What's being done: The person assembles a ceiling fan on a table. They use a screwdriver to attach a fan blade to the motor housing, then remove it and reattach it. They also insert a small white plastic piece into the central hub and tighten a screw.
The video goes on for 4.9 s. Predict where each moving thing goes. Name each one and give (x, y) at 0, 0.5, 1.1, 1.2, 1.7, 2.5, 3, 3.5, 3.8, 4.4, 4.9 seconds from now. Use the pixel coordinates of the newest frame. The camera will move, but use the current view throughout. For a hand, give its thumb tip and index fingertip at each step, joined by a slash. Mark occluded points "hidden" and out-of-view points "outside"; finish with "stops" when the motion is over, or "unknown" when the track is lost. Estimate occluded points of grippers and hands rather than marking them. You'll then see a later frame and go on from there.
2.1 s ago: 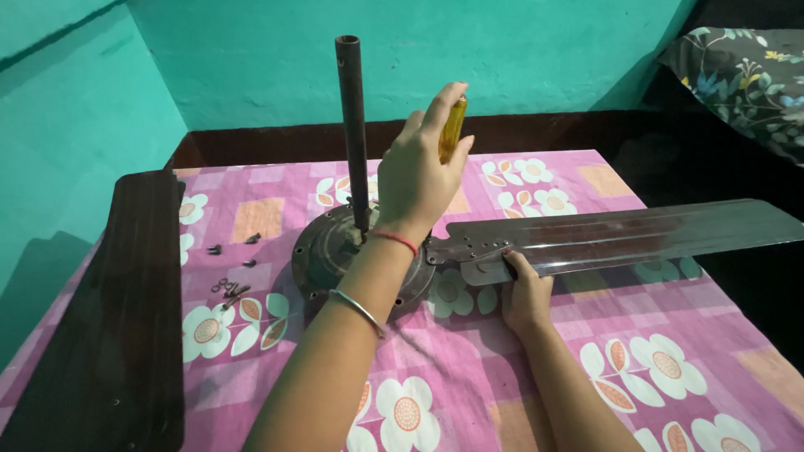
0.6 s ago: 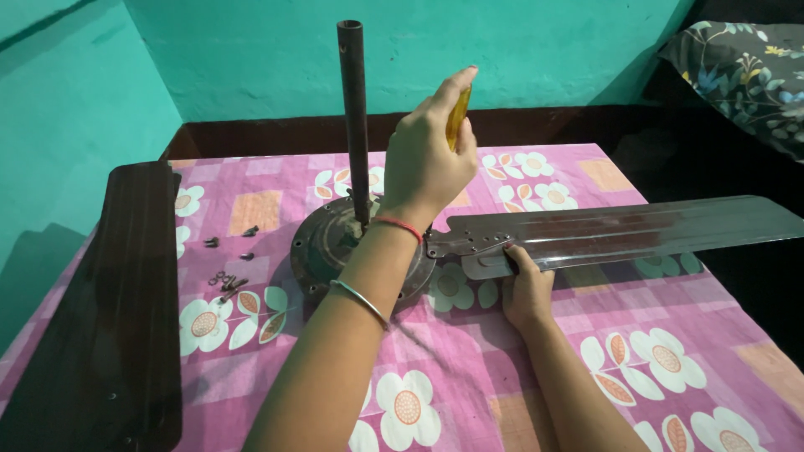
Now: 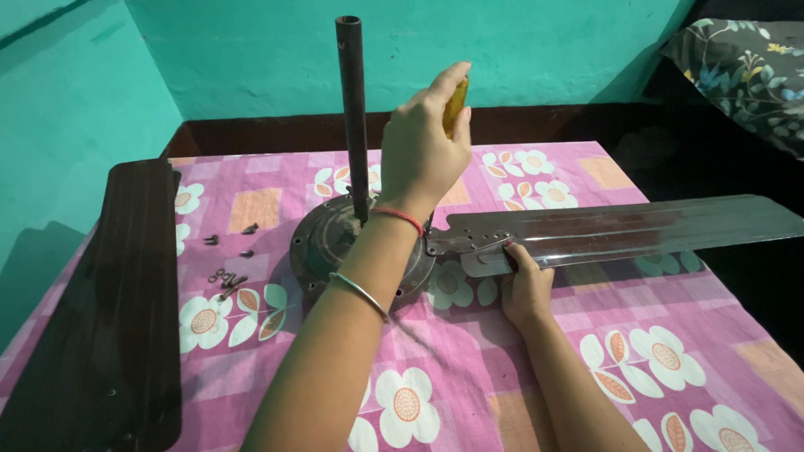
yellow-handled screwdriver: (448, 133) (447, 137) (439, 149) (436, 147) (436, 146) (437, 144) (437, 143) (433, 143) (435, 142) (440, 141) (443, 142)
left hand: (468, 107)/(466, 58) (467, 115)/(467, 57) (454, 134)/(448, 52) (456, 136)/(440, 55) (458, 134)/(442, 62) (457, 127)/(446, 53) (459, 123)/(454, 58) (450, 115)/(449, 59) (456, 112)/(454, 61) (463, 114)/(466, 59) (471, 126)/(464, 70)

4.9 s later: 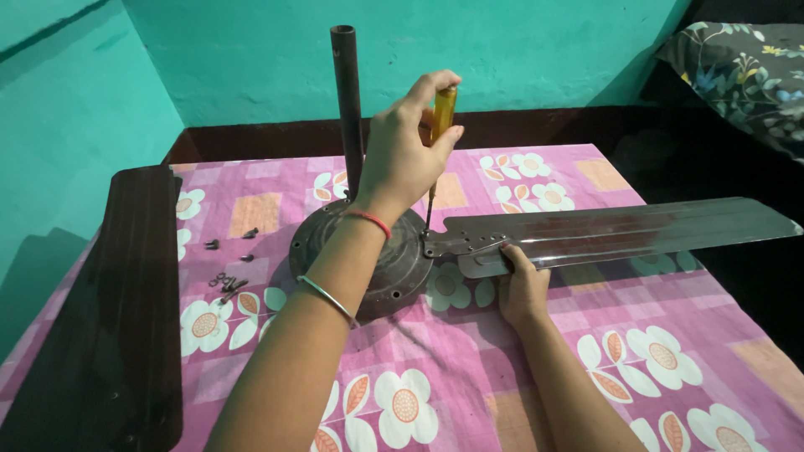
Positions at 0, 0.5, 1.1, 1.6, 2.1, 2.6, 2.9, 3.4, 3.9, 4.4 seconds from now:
yellow-handled screwdriver: (437, 146) (432, 150) (431, 147) (467, 133) (434, 141) (426, 144) (429, 144) stops
left hand: (464, 130)/(456, 76) (448, 127)/(451, 62) (451, 132)/(448, 62) (491, 128)/(484, 75) (455, 118)/(439, 74) (444, 128)/(441, 60) (453, 133)/(440, 67) (456, 126)/(450, 64) (455, 134)/(448, 70) (455, 120)/(449, 68)

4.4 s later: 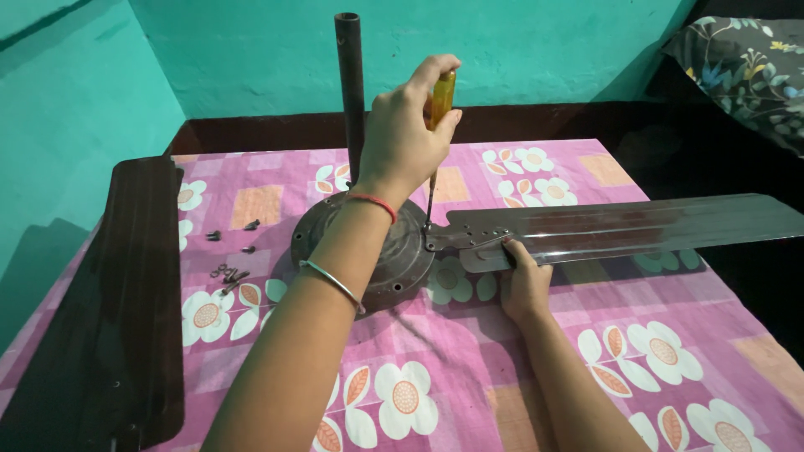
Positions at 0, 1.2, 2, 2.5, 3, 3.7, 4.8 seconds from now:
yellow-handled screwdriver: (437, 136) (435, 140) (442, 146) (444, 150) (449, 152) (444, 151) (427, 204)
dark brown fan blade: (616, 229) (618, 229) (617, 230) (616, 231) (616, 230) (614, 232) (596, 238)
left hand: (460, 113)/(455, 60) (462, 120)/(448, 60) (463, 127)/(453, 54) (467, 133)/(463, 60) (467, 133)/(468, 61) (461, 132)/(461, 64) (440, 187)/(411, 127)
right hand: (510, 242)/(514, 239) (511, 241)/(514, 239) (508, 242)/(513, 236) (508, 241)/(512, 235) (507, 240)/(513, 235) (508, 241)/(512, 238) (551, 249)/(641, 258)

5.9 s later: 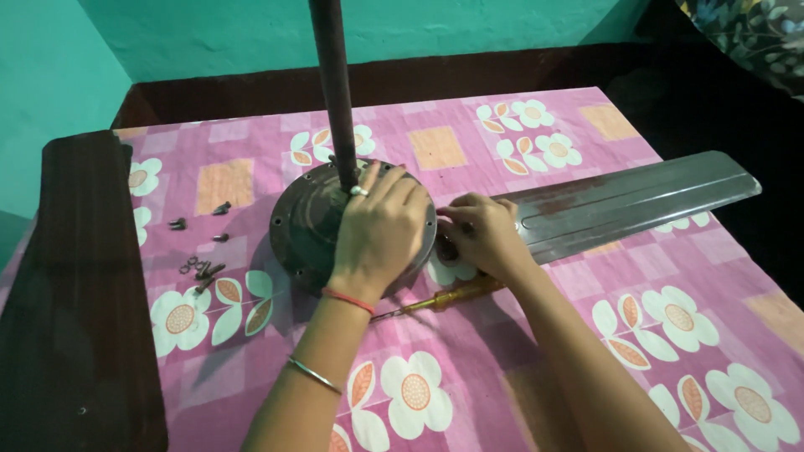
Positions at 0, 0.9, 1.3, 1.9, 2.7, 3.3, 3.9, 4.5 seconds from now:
small dark screw: (441, 218) (452, 206) (350, 213) (193, 224) (216, 223) (228, 240) stops
left hand: (419, 203)/(417, 197) (421, 209)/(421, 203) (258, 156)/(257, 166) (156, 241)/(124, 230) (158, 250)/(122, 233) (159, 249)/(125, 232) (174, 249)/(147, 223) (455, 201)/(456, 180)
right hand: (442, 225)/(440, 214) (449, 201)/(454, 200) (308, 231)/(312, 208) (201, 223)/(194, 220) (226, 227)/(209, 219) (233, 219)/(221, 214) (251, 289)/(217, 264) (547, 198)/(602, 179)

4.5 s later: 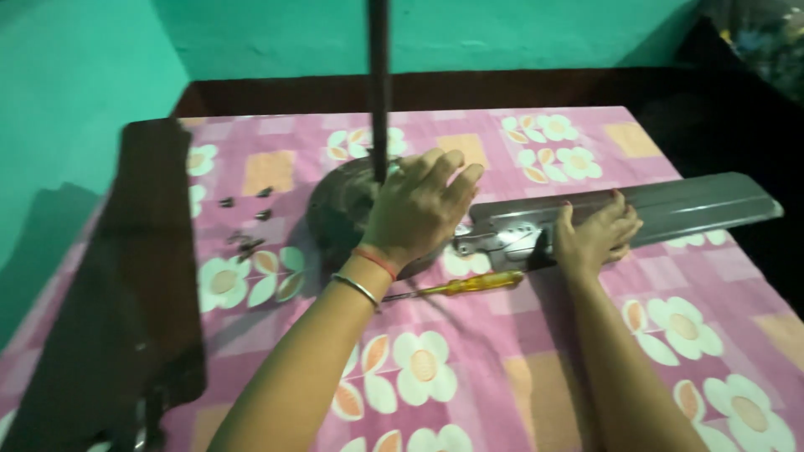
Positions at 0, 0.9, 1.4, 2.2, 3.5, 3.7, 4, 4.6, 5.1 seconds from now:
dark brown fan blade: (624, 218) (649, 219) (601, 180) outside (135, 299) (137, 294) (120, 269) stops
left hand: (473, 190)/(475, 171) (560, 204)/(532, 201) (546, 171)/(520, 168) (158, 50)/(177, 96) (66, 277)/(48, 298) (94, 249)/(81, 263) (253, 197)/(249, 206) (322, 208)/(328, 201) (320, 212)/(319, 200)
right hand: (564, 206)/(619, 192) (569, 211)/(613, 200) (578, 203)/(596, 203) (286, 79)/outside (190, 273)/(196, 262) (217, 274)/(218, 257) (333, 220)/(326, 210) (444, 202)/(445, 182) (455, 202)/(450, 188)

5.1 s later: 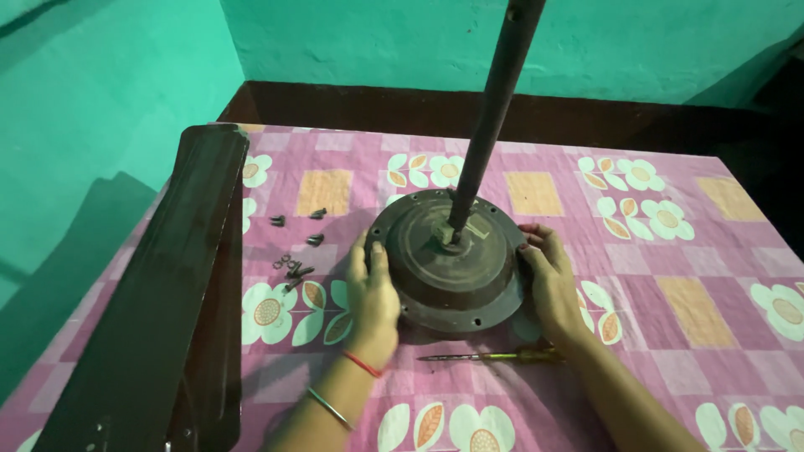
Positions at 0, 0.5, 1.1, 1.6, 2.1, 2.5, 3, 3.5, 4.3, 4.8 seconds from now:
left hand: (378, 243)/(376, 227) (384, 266)/(364, 250) (379, 222)/(386, 209) (388, 278)/(364, 258) (377, 233)/(375, 225) (376, 251)/(370, 233) (424, 210)/(425, 190) (443, 201)/(448, 190) (446, 204)/(452, 192) (444, 209)/(450, 197)
right hand: (528, 246)/(521, 228) (525, 243)/(510, 225) (520, 244)/(510, 230) (523, 251)/(512, 231) (523, 245)/(509, 236) (526, 257)/(522, 249) (512, 231)/(510, 220) (477, 197)/(475, 195) (480, 209)/(471, 191) (481, 214)/(473, 199)

